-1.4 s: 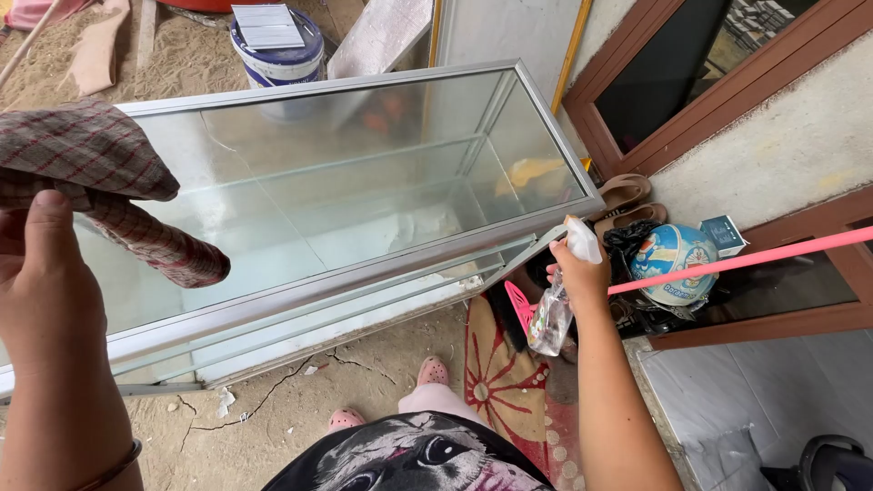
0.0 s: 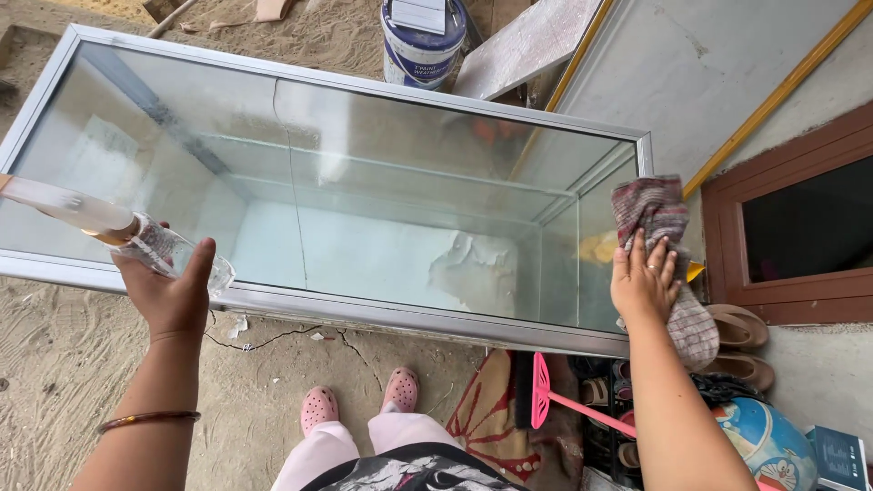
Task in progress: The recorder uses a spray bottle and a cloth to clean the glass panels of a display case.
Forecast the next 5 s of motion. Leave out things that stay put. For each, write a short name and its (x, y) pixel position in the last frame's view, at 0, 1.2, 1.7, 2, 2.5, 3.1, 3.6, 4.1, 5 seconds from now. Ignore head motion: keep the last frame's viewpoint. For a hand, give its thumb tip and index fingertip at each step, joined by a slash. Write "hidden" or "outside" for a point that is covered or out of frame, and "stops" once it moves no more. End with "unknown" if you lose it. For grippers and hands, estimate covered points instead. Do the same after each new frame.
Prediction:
clear spray bottle with white trigger head: (134, 236) outside outside outside outside outside outside outside outside
grey and red plaid cloth: (662, 266) (267, 233) (55, 214) (267, 109) (126, 189) (224, 110) (194, 97) (495, 168) (452, 254)
left hand: (208, 245)/(141, 228) outside outside outside outside outside outside outside (15, 196)/outside
right hand: (605, 247)/(628, 225) (239, 228)/(260, 192) outside (233, 84)/(258, 59) (73, 195)/(77, 163) (172, 59)/(187, 31) (153, 48)/(171, 23) (488, 123)/(523, 111) (426, 225)/(467, 218)

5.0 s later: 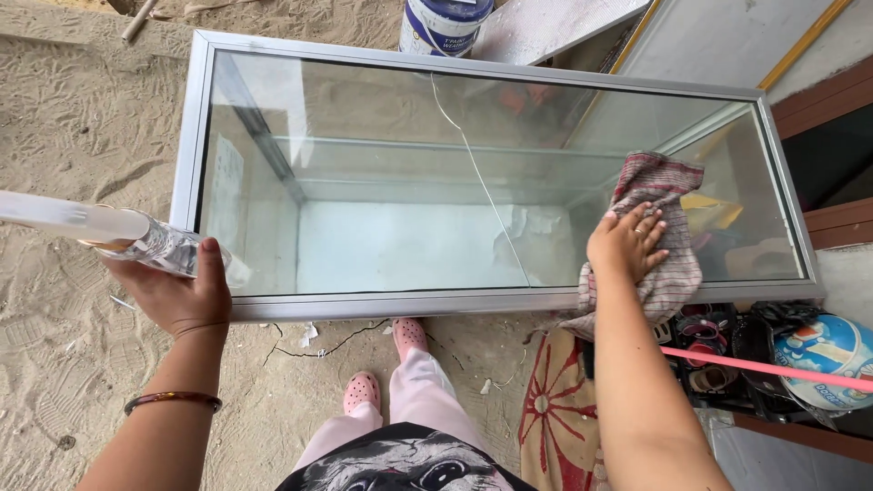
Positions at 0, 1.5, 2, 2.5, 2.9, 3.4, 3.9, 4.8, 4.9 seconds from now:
clear spray bottle with white trigger head: (134, 237) (508, 218) (504, 219) (506, 215) (523, 214) (496, 216) (416, 272) outside outside
grey and red plaid cloth: (644, 239) (670, 152) (733, 127) (790, 232) (749, 116) (621, 229) (710, 198) (300, 300) (242, 292)
left hand: (212, 248)/(98, 246) (557, 227)/(492, 195) (555, 227)/(491, 196) (554, 222)/(491, 198) (572, 218)/(496, 191) (547, 230)/(483, 202) (486, 270)/(407, 246) outside outside
right hand: (612, 214)/(650, 202) (615, 136)/(625, 108) (698, 111)/(711, 86) (780, 264)/(808, 236) (742, 121)/(764, 101) (590, 269)/(583, 225) (699, 232)/(725, 194) (303, 356)/(301, 292) (237, 363)/(233, 299)

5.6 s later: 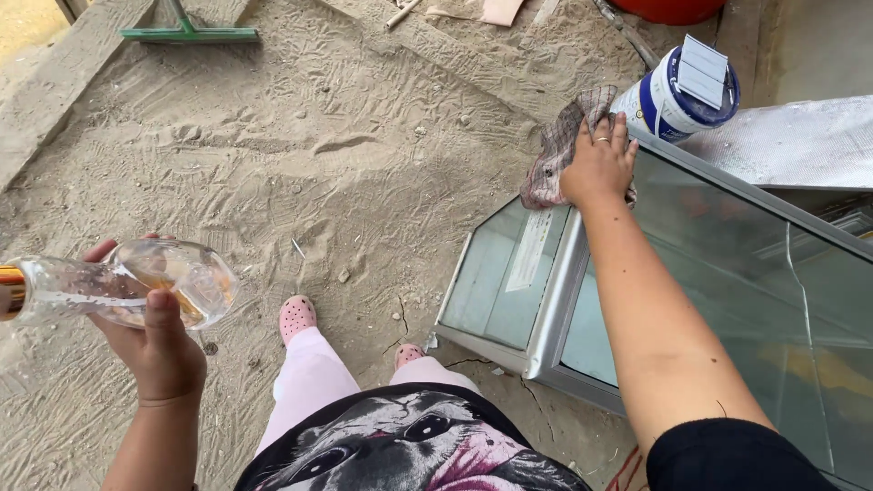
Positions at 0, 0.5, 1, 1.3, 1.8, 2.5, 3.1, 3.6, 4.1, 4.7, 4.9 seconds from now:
clear spray bottle with white trigger head: (61, 288) outside outside outside outside outside outside outside outside outside outside
grey and red plaid cloth: (570, 153) (517, 301) (586, 165) (596, 150) (631, 307) (640, 146) (754, 211) (659, 154) (746, 191) (868, 254) outside
left hand: (164, 292)/(111, 254) (107, 16)/outside (353, 9)/outside outside outside outside outside outside outside outside outside
right hand: (576, 166)/(585, 123) (519, 345)/(548, 306) (581, 181)/(630, 154) (586, 169)/(638, 154) (605, 296)/(653, 342) (626, 114)/(676, 148) (753, 205)/(807, 221) (645, 149)/(688, 168) (733, 188)/(782, 202) (851, 247)/outside outside

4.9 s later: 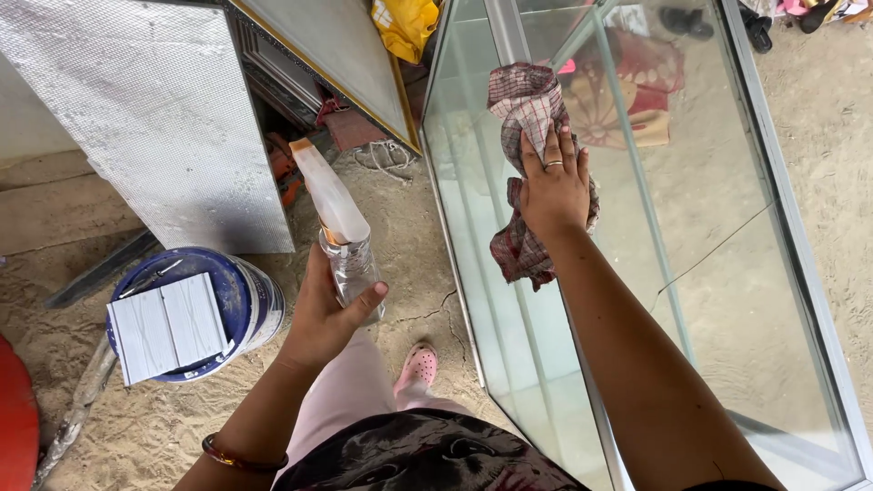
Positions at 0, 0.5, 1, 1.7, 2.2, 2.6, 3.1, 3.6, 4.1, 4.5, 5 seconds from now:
clear spray bottle with white trigger head: (346, 243) (303, 115) (304, 179) (376, 188) (404, 199) (406, 208) (386, 218) (365, 198) (368, 185) (342, 165) (341, 170)
grey and red plaid cloth: (535, 170) (484, 46) (520, 294) (509, 310) (494, 287) (496, 287) (487, 174) (493, 292) (468, 147) (480, 191) (460, 203)
left hand: (384, 286)/(350, 238) (326, 143)/(308, 109) (325, 195)/(313, 176) (378, 205)/(363, 182) (419, 212)/(416, 172) (420, 223)/(420, 195) (397, 229)/(408, 204) (378, 204)/(386, 180) (381, 192)/(387, 167) (360, 173)/(363, 147) (356, 177)/(359, 153)
right hand: (526, 180)/(527, 134) (475, 44)/(479, 13) (500, 278)/(495, 255) (495, 298)/(493, 293) (482, 298)/(481, 290) (482, 298)/(480, 290) (482, 169)/(484, 157) (488, 261)/(480, 253) (463, 167)/(469, 149) (474, 190)/(478, 181) (453, 186)/(450, 176)

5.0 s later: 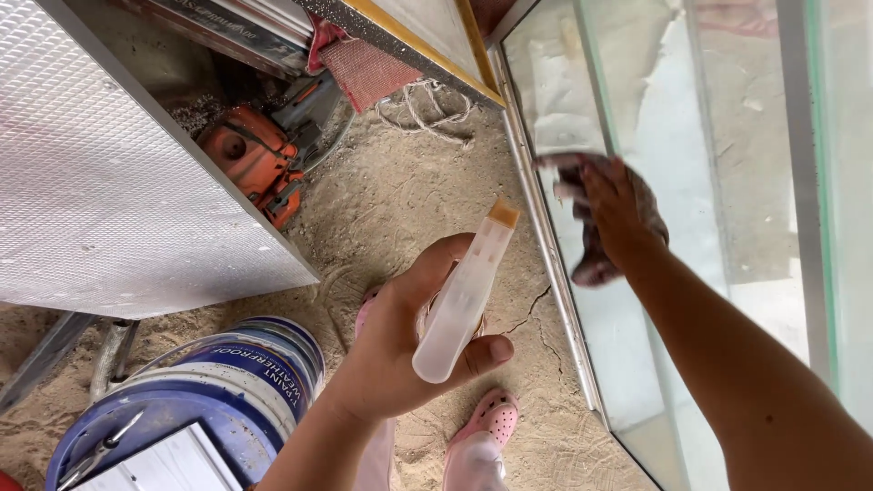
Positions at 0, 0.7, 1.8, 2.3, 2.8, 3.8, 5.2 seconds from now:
clear spray bottle with white trigger head: (456, 311) outside hidden (641, 339) hidden hidden hidden
grey and red plaid cloth: (607, 211) (771, 83) outside hidden hidden hidden hidden
left hand: (515, 349)/(487, 239) outside/(804, 382) unknown
right hand: (593, 181)/(581, 156) (742, 135)/(762, 68) unknown

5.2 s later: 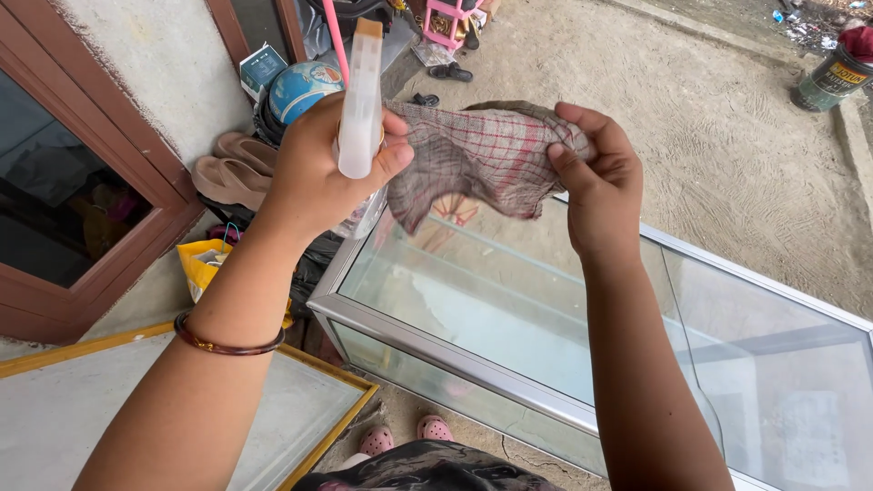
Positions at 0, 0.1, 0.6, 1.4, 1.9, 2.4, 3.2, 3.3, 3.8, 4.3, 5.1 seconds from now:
clear spray bottle with white trigger head: (362, 147) (359, 170) (351, 291) (296, 386) (312, 424) (320, 427) (294, 395) (301, 394) (393, 434) outside outside
grey and red plaid cloth: (480, 157) (472, 166) (424, 272) (414, 242) (477, 222) (477, 224) (435, 252) (473, 263) (647, 368) (824, 486) (857, 490)
left hand: (408, 161)/(393, 144) (405, 188)/(391, 175) (382, 293)/(367, 288) (310, 350)/(290, 332) (345, 374)/(343, 344) (365, 392)/(356, 387) (324, 368)/(333, 330) (335, 379)/(343, 338) (426, 436)/(410, 433) outside outside
right hand: (549, 156)/(554, 120) (531, 203)/(537, 181) (484, 291)/(494, 283) (391, 267)/(396, 232) (458, 242)/(469, 214) (446, 251)/(465, 215) (426, 276)/(423, 251) (461, 285)/(461, 260) (628, 376)/(637, 355) outside/(812, 471) outside/(839, 473)

